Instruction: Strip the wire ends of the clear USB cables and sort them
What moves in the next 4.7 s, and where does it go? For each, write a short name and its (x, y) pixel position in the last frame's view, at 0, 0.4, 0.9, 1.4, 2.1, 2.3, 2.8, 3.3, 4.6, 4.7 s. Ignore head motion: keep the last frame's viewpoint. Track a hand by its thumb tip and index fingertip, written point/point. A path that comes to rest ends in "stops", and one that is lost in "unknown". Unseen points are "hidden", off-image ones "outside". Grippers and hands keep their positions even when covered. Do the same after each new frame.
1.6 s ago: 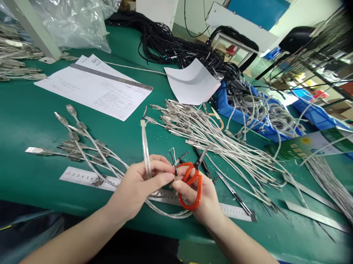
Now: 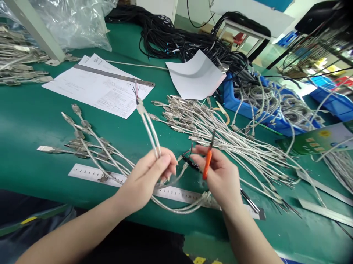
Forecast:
orange-handled scissors: (208, 159) (235, 169) (206, 186) (204, 185) (193, 194) (191, 195) (188, 196) (203, 191) (209, 207) (209, 207)
bunch of clear USB cables: (127, 174) (141, 181) (126, 176) (127, 174) (121, 169) (121, 169) (119, 169) (120, 170) (130, 167) (130, 167)
left hand: (169, 153)/(175, 166) (195, 191)/(195, 203) (185, 160)/(187, 162) (185, 163)/(184, 167) (177, 156)/(175, 159) (176, 155)/(174, 163) (177, 158)/(172, 163) (177, 166)/(173, 169) (182, 178)/(179, 182) (182, 178)/(178, 182)
right hand: (193, 155)/(196, 152) (207, 161)/(206, 160) (183, 190)/(182, 187) (181, 184)/(182, 184) (171, 196)/(175, 196) (170, 199)/(174, 199) (167, 201)/(172, 205) (194, 205)/(182, 193) (197, 205)/(203, 230) (191, 209)/(201, 229)

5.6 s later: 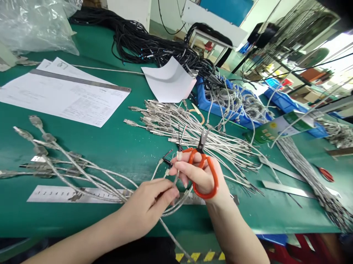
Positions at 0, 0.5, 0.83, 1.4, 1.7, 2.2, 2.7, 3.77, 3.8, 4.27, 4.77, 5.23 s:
orange-handled scissors: (201, 166) (188, 184) (184, 192) (177, 196) (177, 196) (189, 201) (190, 207) (188, 178) (189, 178) (216, 161) (221, 163) (223, 166)
bunch of clear USB cables: (116, 190) (91, 188) (89, 187) (86, 186) (87, 186) (95, 187) (98, 188) (98, 178) (97, 178) (92, 179) (116, 187) (119, 189)
left hand: (176, 189)/(173, 205) (162, 163)/(163, 173) (158, 158)/(159, 165) (155, 158)/(153, 165) (155, 159)/(153, 164) (164, 179)/(160, 187) (163, 184)/(157, 192) (159, 168)/(158, 170) (158, 165)/(159, 166) (145, 204)/(146, 174) (144, 202)/(141, 196) (139, 198)/(134, 204)
right hand: (176, 163)/(174, 165) (160, 187)/(164, 192) (156, 197)/(163, 202) (148, 204)/(156, 210) (149, 205)/(156, 209) (178, 217)/(181, 214) (177, 215)/(190, 221) (170, 188)/(168, 194) (170, 187)/(165, 190) (201, 162)/(204, 162) (218, 170)/(217, 169) (228, 179)/(233, 178)

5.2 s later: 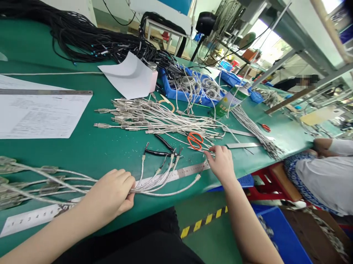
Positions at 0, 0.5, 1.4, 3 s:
bunch of clear USB cables: (108, 187) (98, 178) (79, 160) (68, 166)
black-handled wire cutters: (164, 149) (160, 146) (179, 139) (179, 139)
right hand: (201, 149)/(205, 148) (159, 153)/(162, 151) (148, 148)/(144, 147) (160, 180)/(158, 181)

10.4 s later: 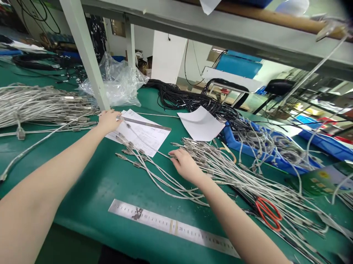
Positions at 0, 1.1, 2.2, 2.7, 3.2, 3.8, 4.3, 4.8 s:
bunch of clear USB cables: (163, 180) (155, 159) (155, 176) (138, 182) (162, 178) (172, 159) (177, 162) (147, 186)
single clear USB cable: (150, 147) (159, 147) stops
left hand: (129, 119)/(126, 116) (128, 132)/(133, 136) (133, 166)/(135, 166) (133, 146)/(137, 144) (200, 163)/(190, 170) (200, 190)/(191, 171) (111, 136)/(133, 136) (158, 212)/(169, 175)
right hand: (170, 159)/(170, 155) (182, 181)/(181, 182) (176, 190)/(173, 195) unknown

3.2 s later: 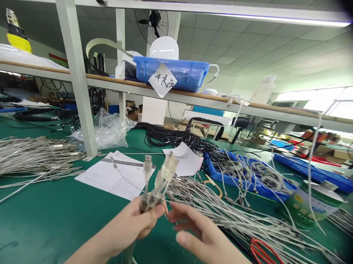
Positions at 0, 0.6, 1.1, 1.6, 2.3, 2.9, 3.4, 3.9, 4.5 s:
bunch of clear USB cables: (138, 227) (141, 201) (147, 206) (121, 246) (130, 244) (124, 238) (123, 238) (123, 237) (127, 237)
left hand: (161, 200)/(160, 210) (157, 228)/(155, 209) (87, 183)/(108, 181) outside/(147, 222) outside/(174, 256) (175, 245)/(165, 244) (175, 247)/(170, 242) (175, 253)/(170, 245) outside/(172, 258)
right hand: (178, 236)/(170, 209) (171, 167)/(174, 170) (233, 189)/(231, 204) (165, 232)/(161, 234) (161, 248)/(164, 223) (173, 252)/(168, 232) (174, 250)/(169, 243) (175, 256)/(174, 243) (179, 247)/(181, 238)

